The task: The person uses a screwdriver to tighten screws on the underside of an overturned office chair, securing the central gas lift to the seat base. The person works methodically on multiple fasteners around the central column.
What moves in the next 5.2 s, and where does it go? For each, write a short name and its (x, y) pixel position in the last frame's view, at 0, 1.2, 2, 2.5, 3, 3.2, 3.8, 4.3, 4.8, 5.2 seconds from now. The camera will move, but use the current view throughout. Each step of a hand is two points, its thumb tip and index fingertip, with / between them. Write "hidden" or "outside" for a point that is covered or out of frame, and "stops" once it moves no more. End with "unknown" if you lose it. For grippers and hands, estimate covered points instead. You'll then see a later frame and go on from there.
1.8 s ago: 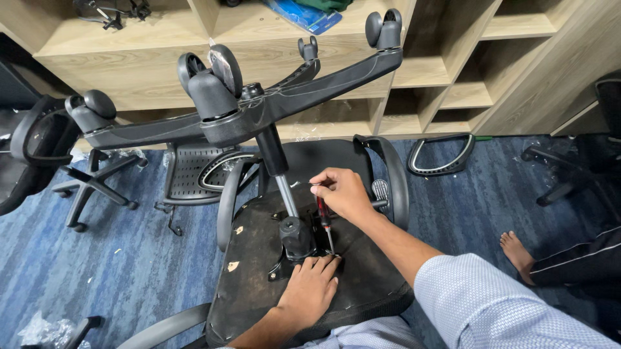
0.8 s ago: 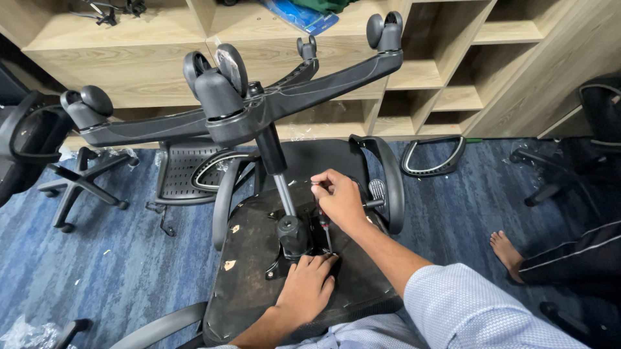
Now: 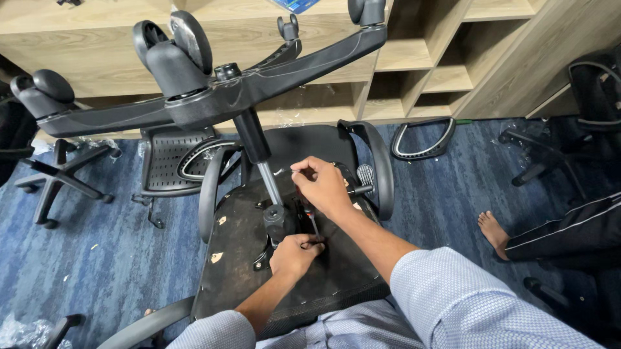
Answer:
right hand: (295, 177)/(296, 170) (294, 172)/(294, 169) (285, 177)/(295, 174) (292, 173)/(294, 168) (297, 169)/(298, 166) (299, 170)/(309, 167) (302, 170)/(304, 166) (302, 168)/(304, 164) (296, 171)/(300, 167) (301, 173)/(308, 168)

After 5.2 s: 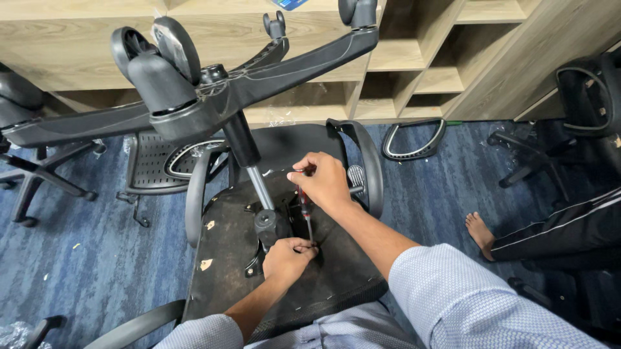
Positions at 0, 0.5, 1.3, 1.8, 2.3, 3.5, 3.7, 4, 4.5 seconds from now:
right hand: (292, 177)/(299, 171) (284, 176)/(296, 170) (289, 176)/(290, 171) (284, 177)/(290, 170) (275, 180)/(284, 174) (283, 176)/(292, 173) (287, 175)/(286, 171) (287, 176)/(292, 172) (288, 174)/(287, 170)

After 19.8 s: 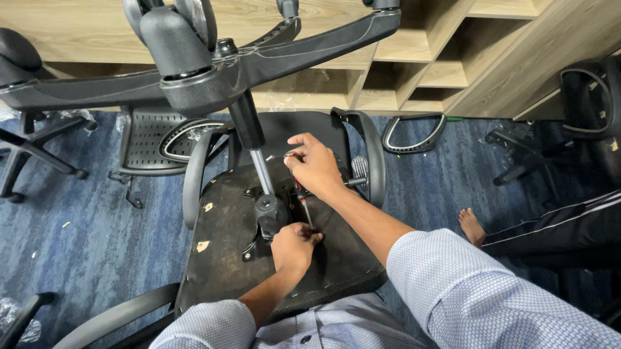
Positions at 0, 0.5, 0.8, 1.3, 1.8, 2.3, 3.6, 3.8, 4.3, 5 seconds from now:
red and black screwdriver: (301, 193) (302, 191) (305, 184) (253, 202) (240, 209) (237, 212) (251, 209) (252, 211) (253, 213) (249, 216)
black office chair with worn seat base: (262, 172) (262, 172) (262, 172) (262, 172) (262, 172) (262, 172) (277, 160) stops
left hand: (319, 236)/(312, 232) (320, 232)/(309, 224) (301, 238)/(301, 228) (213, 236)/(226, 239) (243, 253)/(242, 247) (249, 253)/(244, 248) (221, 275)/(235, 288) (222, 281)/(213, 301) (273, 257)/(265, 255) (275, 253)/(268, 251)
right hand: (288, 160)/(291, 146) (287, 163)/(291, 148) (300, 154)/(305, 139) (244, 180)/(248, 162) (228, 189)/(230, 173) (221, 195)/(223, 179) (225, 184)/(223, 171) (230, 185)/(232, 173) (226, 190)/(227, 174) (225, 190)/(221, 184)

